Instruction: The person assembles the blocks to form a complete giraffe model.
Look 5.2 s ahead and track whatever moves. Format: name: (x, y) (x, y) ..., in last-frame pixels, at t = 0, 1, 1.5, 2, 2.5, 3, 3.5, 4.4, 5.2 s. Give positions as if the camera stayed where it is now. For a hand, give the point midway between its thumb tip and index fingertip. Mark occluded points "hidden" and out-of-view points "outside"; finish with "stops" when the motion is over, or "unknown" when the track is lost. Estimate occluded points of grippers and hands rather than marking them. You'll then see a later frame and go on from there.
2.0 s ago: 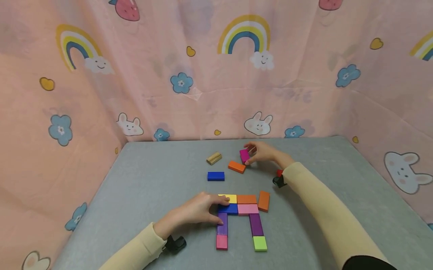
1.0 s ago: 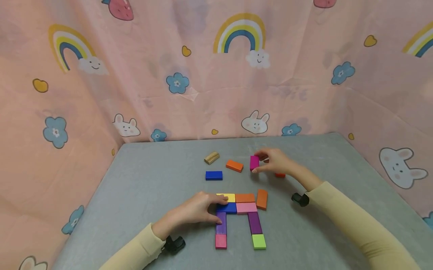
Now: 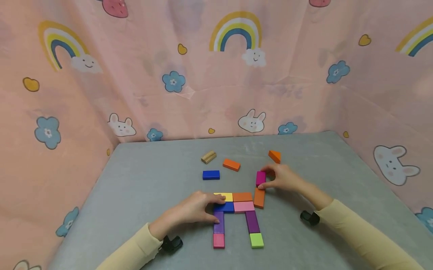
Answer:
right hand: (265, 179) (267, 178) (269, 178) (268, 179) (269, 178) (265, 163) (246, 160) (243, 167) (237, 165)

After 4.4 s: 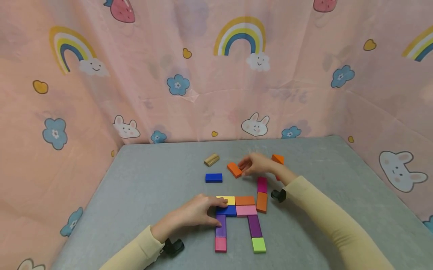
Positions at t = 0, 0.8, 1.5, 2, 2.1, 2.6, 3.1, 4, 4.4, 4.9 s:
orange rectangular block: (234, 170) (234, 170) (235, 170) (247, 168) (250, 168) (262, 169) stops
right hand: (246, 170) (240, 169) (240, 169) (251, 166) (255, 166) (267, 168) stops

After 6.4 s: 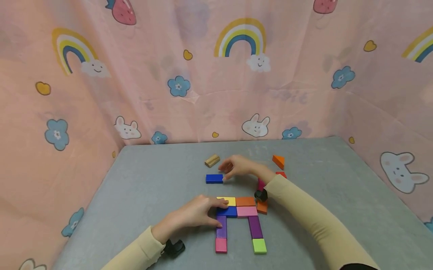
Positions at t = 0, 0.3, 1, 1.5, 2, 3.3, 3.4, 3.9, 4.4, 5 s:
blue rectangular block: (214, 178) (214, 179) (223, 178) (223, 177) (222, 178) (233, 167) (237, 165) (253, 157) (260, 155) (262, 158)
right hand: (227, 174) (224, 177) (231, 174) (232, 169) (230, 177) (240, 167) (243, 164) (258, 156) (265, 154) (267, 157)

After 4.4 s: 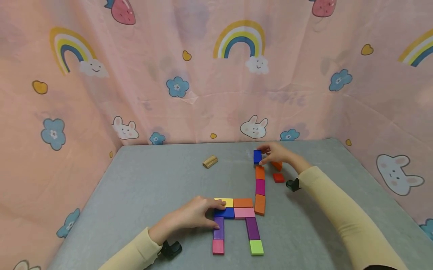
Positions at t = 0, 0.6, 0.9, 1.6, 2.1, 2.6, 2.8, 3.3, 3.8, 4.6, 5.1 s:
small red square block: (279, 178) (279, 178) (279, 178) (279, 178) (279, 178) (279, 178) (279, 178) (279, 178) (278, 178) (278, 177) (276, 167)
right hand: (263, 156) (265, 158) (266, 159) (268, 159) (267, 159) (267, 157) (270, 155) (281, 164) (285, 175) (284, 177) (282, 166)

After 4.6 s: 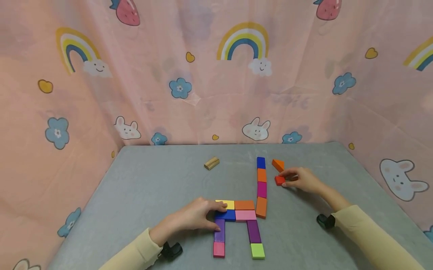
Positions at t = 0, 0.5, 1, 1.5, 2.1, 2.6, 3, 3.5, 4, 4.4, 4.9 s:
small red square block: (280, 180) (278, 170) (270, 159) (265, 152) (263, 152) stops
right hand: (286, 180) (285, 169) (276, 159) (270, 153) (268, 151) (268, 153) (268, 153) (269, 151) (286, 152) (289, 165) (287, 166)

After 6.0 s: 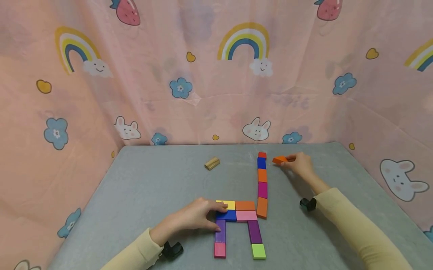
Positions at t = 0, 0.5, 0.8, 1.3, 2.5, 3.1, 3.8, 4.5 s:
right hand: (289, 161) (287, 157) (285, 156) (283, 156) (272, 175) (266, 196) (266, 197) unknown

